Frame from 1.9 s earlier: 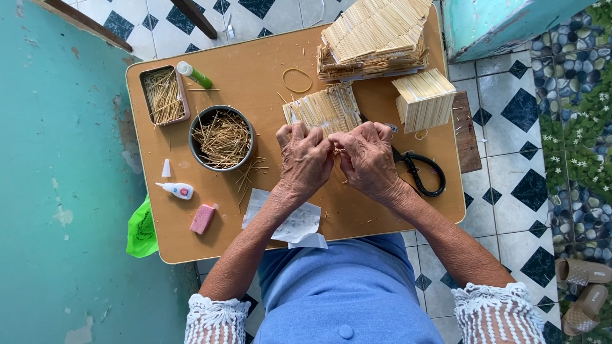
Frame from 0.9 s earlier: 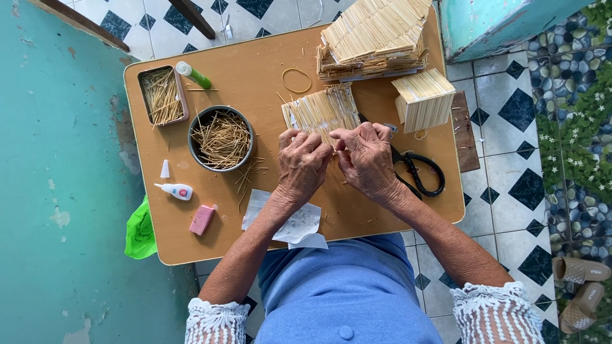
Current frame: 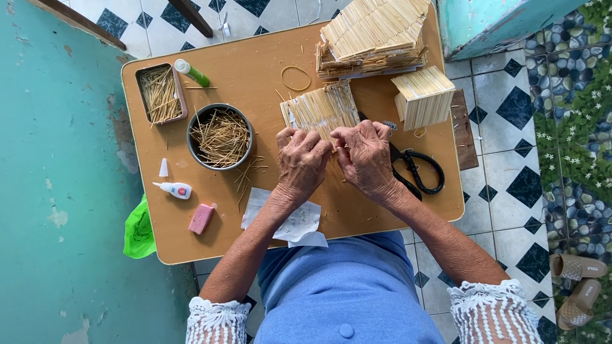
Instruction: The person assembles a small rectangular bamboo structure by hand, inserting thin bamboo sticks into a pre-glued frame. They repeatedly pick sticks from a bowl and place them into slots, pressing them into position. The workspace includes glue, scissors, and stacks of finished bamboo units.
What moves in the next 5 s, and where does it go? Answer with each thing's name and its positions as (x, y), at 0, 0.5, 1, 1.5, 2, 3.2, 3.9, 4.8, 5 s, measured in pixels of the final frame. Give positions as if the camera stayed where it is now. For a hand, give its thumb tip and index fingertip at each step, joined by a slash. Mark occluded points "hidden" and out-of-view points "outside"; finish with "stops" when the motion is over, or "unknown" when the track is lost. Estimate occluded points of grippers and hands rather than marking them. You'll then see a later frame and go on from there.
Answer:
flat bamboo stick panel: (320, 116) (321, 115) (320, 116) (319, 117) (319, 118) (315, 120) (313, 122) (309, 130) (309, 131)
thin bamboo stick: hidden hidden (331, 151) (329, 154) (331, 153) (326, 156) (324, 158) (312, 165) (309, 167)
left hand: (331, 149)/(327, 148) (333, 148)/(330, 148) (336, 153)/(331, 149) (320, 155)/(329, 138) (320, 155)/(332, 134) (317, 157)/(316, 155) (318, 159)/(316, 157) (278, 174)/(277, 161) (285, 181)/(280, 173)
right hand: (339, 146)/(334, 134) (337, 147)/(334, 138) (334, 146)/(337, 141) (337, 146)/(336, 140) (340, 146)/(335, 139) (335, 150)/(332, 145) (333, 152)/(331, 147) (325, 160)/(325, 155) (318, 172)/(315, 157)

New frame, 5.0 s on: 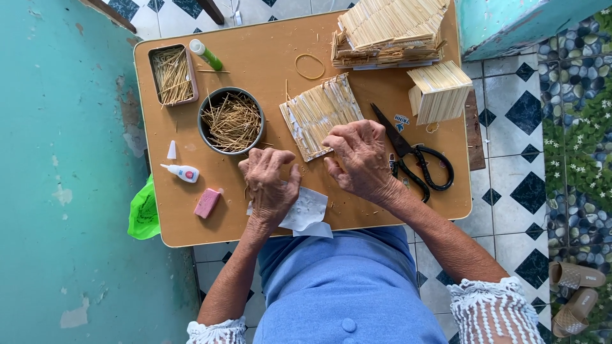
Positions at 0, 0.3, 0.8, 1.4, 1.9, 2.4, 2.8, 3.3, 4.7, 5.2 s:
left hand: (295, 167)/(291, 159) (305, 164)/(300, 161) (310, 157)/(306, 153) (311, 157)/(305, 155) (311, 157)/(305, 153) (312, 159)/(307, 151) (314, 160)/(310, 149) (315, 156)/(311, 151) (315, 160)/(310, 151) (319, 158)/(314, 148)
right hand: (330, 159)/(328, 144) (323, 155)/(321, 147) (323, 155)/(321, 146) (322, 156)/(321, 149) (323, 155)/(323, 150) (339, 153)/(332, 140) (335, 156)/(329, 143) (324, 156)/(325, 145) (326, 156)/(322, 144) (346, 152)/(342, 144)

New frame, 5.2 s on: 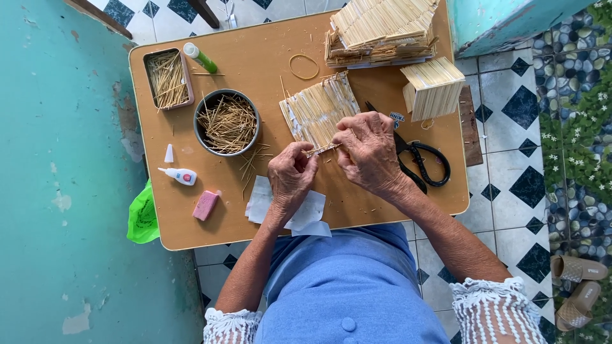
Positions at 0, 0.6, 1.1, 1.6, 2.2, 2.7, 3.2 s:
thin bamboo stick: (323, 148) (322, 149) (325, 148) (327, 147) (328, 147) (328, 147) (336, 144)
left hand: (315, 157)/(310, 147) (306, 161)/(296, 149) (308, 159)/(305, 158) stops
right hand: (341, 149)/(337, 141) (339, 146)/(335, 138) (338, 148)/(336, 136) (345, 146)/(342, 136) (343, 145)/(343, 136) (343, 147)/(341, 138) (361, 138)/(357, 127)

